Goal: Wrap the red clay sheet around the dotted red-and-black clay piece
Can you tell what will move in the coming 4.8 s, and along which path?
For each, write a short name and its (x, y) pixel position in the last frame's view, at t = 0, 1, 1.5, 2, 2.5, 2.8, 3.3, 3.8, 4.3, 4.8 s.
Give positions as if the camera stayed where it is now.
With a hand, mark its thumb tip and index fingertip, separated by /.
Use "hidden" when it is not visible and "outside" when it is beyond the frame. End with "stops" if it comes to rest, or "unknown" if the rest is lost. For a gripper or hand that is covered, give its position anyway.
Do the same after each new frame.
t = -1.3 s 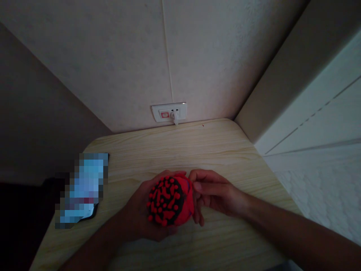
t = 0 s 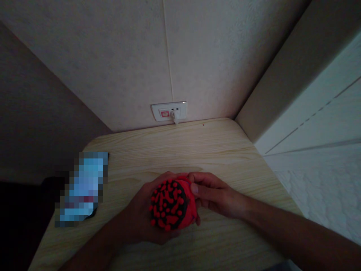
red-and-black dotted clay piece with red sheet sides: (172, 203) (168, 175) (175, 169) (175, 173) (175, 169) (179, 171) (178, 171) (179, 173) (180, 174) (176, 173)
left hand: (177, 233)/(182, 177) (185, 193)/(176, 171) (155, 170)/(168, 163) (160, 173)/(175, 170) (165, 175)/(174, 161) (168, 178)/(177, 163) (168, 179)/(177, 164) (173, 192)/(180, 169) (180, 194)/(181, 172) (175, 191)/(178, 175)
right hand: (193, 186)/(193, 195) (181, 207)/(180, 166) (187, 186)/(184, 159) (193, 183)/(182, 161) (192, 188)/(184, 153) (188, 195)/(187, 158) (190, 191)/(187, 165) (188, 197)/(189, 170) (187, 201)/(191, 173) (190, 191)/(186, 166)

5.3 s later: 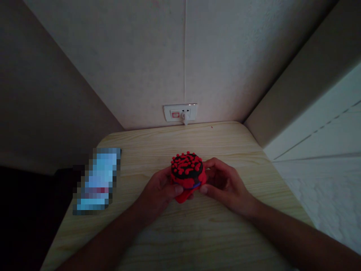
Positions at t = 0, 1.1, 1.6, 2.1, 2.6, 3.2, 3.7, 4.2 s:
red-and-black dotted clay piece with red sheet sides: (188, 172) (188, 173) (189, 173) (191, 174) (193, 169) (199, 176) (200, 180) (196, 177)
left hand: (187, 189)/(190, 174) (188, 188)/(191, 177) (190, 190)/(193, 175) (192, 192)/(194, 179) (178, 180)/(190, 164) (177, 181)/(183, 165) (176, 182)/(182, 171) (180, 182)/(180, 171)
right hand: (199, 193)/(200, 172) (198, 194)/(201, 173) (197, 199)/(201, 173) (199, 205)/(204, 175) (201, 183)/(195, 160) (207, 186)/(197, 169) (209, 192)/(199, 169) (204, 188)/(192, 169)

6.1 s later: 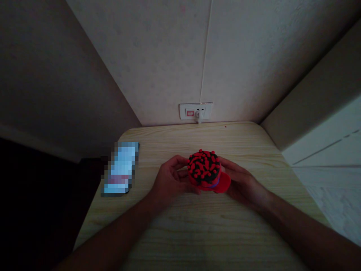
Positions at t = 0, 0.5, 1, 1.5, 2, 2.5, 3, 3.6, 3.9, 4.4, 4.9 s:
red-and-black dotted clay piece with red sheet sides: (205, 170) (195, 159) (197, 161) (196, 163) (200, 166) (197, 165) (198, 167) (196, 166) (198, 168) stops
left hand: (201, 198)/(188, 166) (195, 181)/(181, 159) (197, 181)/(184, 159) (205, 182)/(194, 157) (208, 189)/(196, 157) (204, 184)/(196, 159) (206, 187)/(198, 161) (201, 182)/(200, 163) (205, 187)/(200, 164) (207, 191)/(202, 163) (207, 191)/(202, 164)
right hand: (219, 168)/(208, 157) (219, 170)/(209, 154) (210, 180)/(210, 169) (205, 183)/(210, 175) (204, 184)/(217, 175) (205, 187)/(213, 178) (203, 188)/(213, 184) (206, 190)/(209, 180) (206, 188)/(212, 185) (204, 191)/(219, 179) (203, 190)/(217, 179)

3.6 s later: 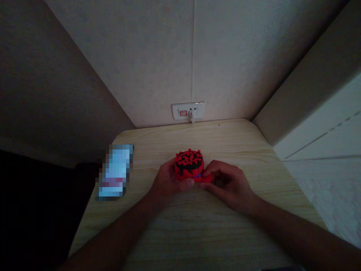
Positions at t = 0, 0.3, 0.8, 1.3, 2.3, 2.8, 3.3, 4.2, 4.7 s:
red-and-black dotted clay piece with red sheet sides: (190, 166) (191, 167) (192, 168) (192, 168) (190, 171) (188, 172) (191, 170) (187, 171) (188, 173)
left hand: (195, 181)/(193, 162) (198, 185)/(193, 163) (200, 190)/(196, 162) (201, 190)/(195, 164) (199, 192)/(195, 167) (198, 189)/(198, 167) (198, 187)/(199, 168) (200, 189)/(200, 174) (198, 193)/(199, 167)
right hand: (199, 188)/(203, 179) (199, 186)/(205, 183) (197, 189)/(212, 177) (196, 189)/(210, 177) (198, 189)/(211, 179) (201, 186)/(208, 179) (205, 185)/(205, 183) (198, 192)/(212, 181) (199, 195)/(210, 180)

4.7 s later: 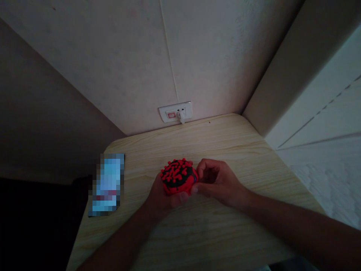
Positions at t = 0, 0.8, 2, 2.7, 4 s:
red-and-black dotted clay piece with red sheet sides: (179, 177) (176, 175) (181, 165) (184, 167) (185, 160)
left hand: (190, 197)/(190, 170) (186, 194)/(185, 158) (182, 183)/(178, 157) (187, 186)/(182, 161) (189, 181)/(175, 154)
right hand: (191, 200)/(202, 181) (195, 200)/(202, 180) (194, 176)/(188, 158) (192, 191)/(186, 161) (190, 174)/(195, 165)

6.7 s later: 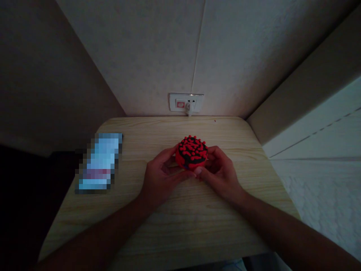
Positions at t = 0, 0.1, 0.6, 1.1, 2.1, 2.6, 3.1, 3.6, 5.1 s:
left hand: (196, 174)/(185, 147) (195, 171)/(184, 147) (196, 171)/(188, 152) (197, 176)/(189, 154) (196, 179)/(189, 154) (198, 173)/(191, 152) (195, 177)/(188, 155) (197, 174)/(189, 156) (197, 178)/(188, 150)
right hand: (194, 170)/(200, 157) (195, 171)/(201, 158) (193, 176)/(203, 155) (193, 177)/(204, 157) (194, 177)/(203, 157) (193, 175)/(204, 157) (194, 178)/(203, 156) (195, 175)/(204, 158) (193, 175)/(197, 150)

